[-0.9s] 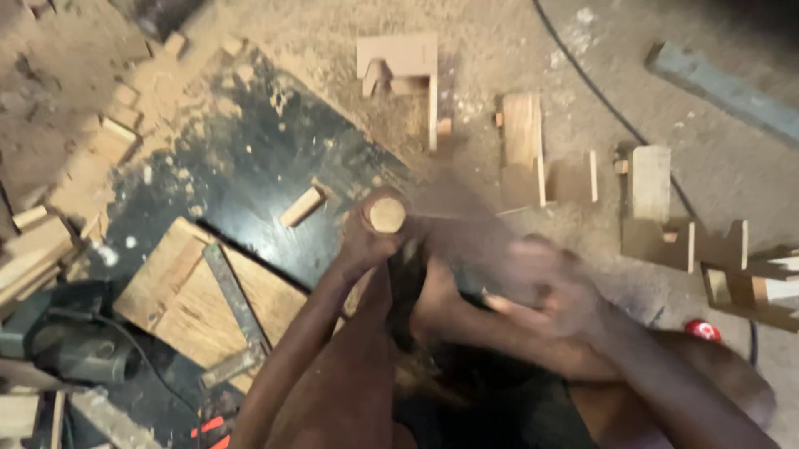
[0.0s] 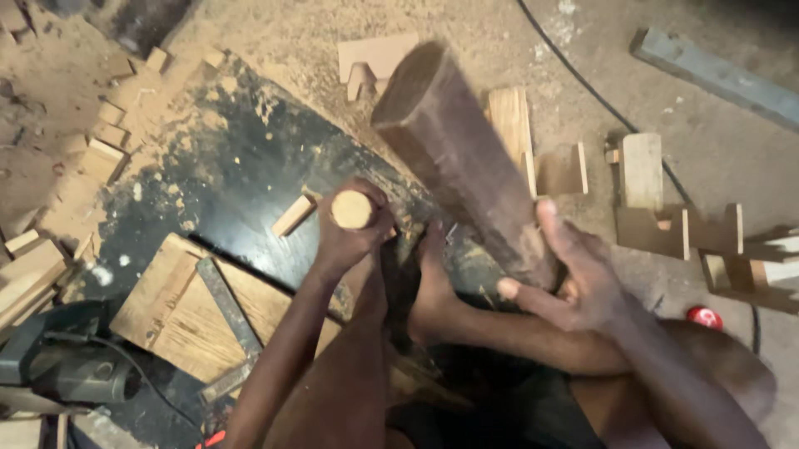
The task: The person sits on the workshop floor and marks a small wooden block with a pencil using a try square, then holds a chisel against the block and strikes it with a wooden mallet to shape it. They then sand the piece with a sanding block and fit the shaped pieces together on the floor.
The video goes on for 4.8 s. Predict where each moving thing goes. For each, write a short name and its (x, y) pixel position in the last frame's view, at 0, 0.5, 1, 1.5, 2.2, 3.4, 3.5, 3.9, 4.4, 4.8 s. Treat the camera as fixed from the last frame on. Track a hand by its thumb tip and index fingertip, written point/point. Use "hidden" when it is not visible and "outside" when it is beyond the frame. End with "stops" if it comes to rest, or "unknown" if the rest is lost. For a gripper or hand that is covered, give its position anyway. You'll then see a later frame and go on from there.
dark wooden mallet block: (464, 168) (442, 193) (408, 208) (449, 173) (411, 208) (461, 209) (461, 208) (458, 206) (455, 199) (488, 228)
wooden-handled chisel: (353, 212) (368, 202) (358, 220) (353, 201) (346, 213) (298, 223) (298, 222) (309, 226) (310, 270) (310, 270)
small reddish wooden block: (388, 233) (388, 233) (388, 233) (388, 233) (388, 233) (388, 233) (388, 233) (388, 233) (366, 207) (398, 236)
left hand: (389, 215)/(380, 207) (401, 213)/(391, 201) (408, 217)/(392, 188) (413, 220)/(400, 203) (408, 214)/(403, 199) (351, 203)/(326, 199) (350, 200)/(325, 196) (365, 208)/(369, 200) (371, 223)/(353, 199) (405, 252)/(405, 224)
right hand: (506, 286)/(549, 200) (492, 291)/(511, 207) (482, 276)/(477, 220) (489, 266)/(502, 182) (477, 274)/(470, 214) (484, 256)/(501, 217) (483, 257)/(502, 219) (478, 259)/(498, 220) (465, 238)/(469, 213) (426, 228)/(407, 213)

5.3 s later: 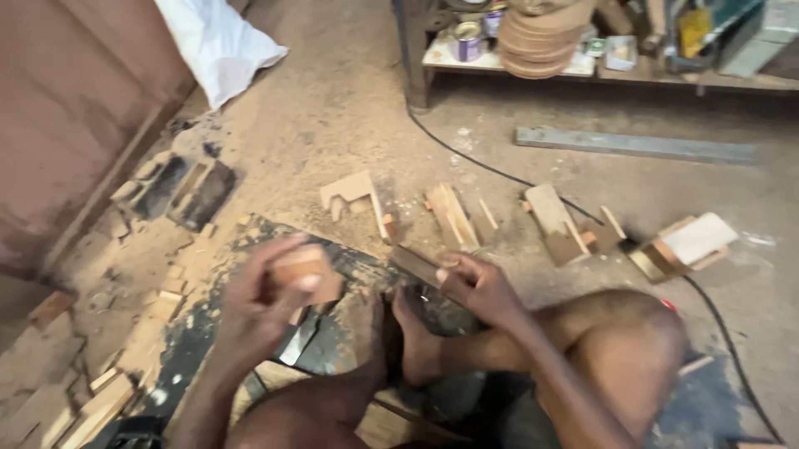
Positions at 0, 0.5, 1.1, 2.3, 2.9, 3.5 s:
small reddish wooden block: (307, 277) (140, 378) (200, 406) (363, 406) (413, 373) hidden
wooden holder assembly with notched sides: (459, 218) (459, 218) (463, 223) (406, 341) (397, 339) (402, 336)
left hand: (310, 283)/(300, 241) (120, 378)/(103, 337) (197, 394)/(217, 381) (369, 430)/(353, 391) (421, 391)/(405, 354) (414, 378)/(411, 356)
right hand: (442, 274)/(438, 257) (486, 244)/(503, 224) (496, 227)/(500, 222) (427, 300)/(442, 297) (409, 316)/(425, 309) (417, 320)/(432, 318)

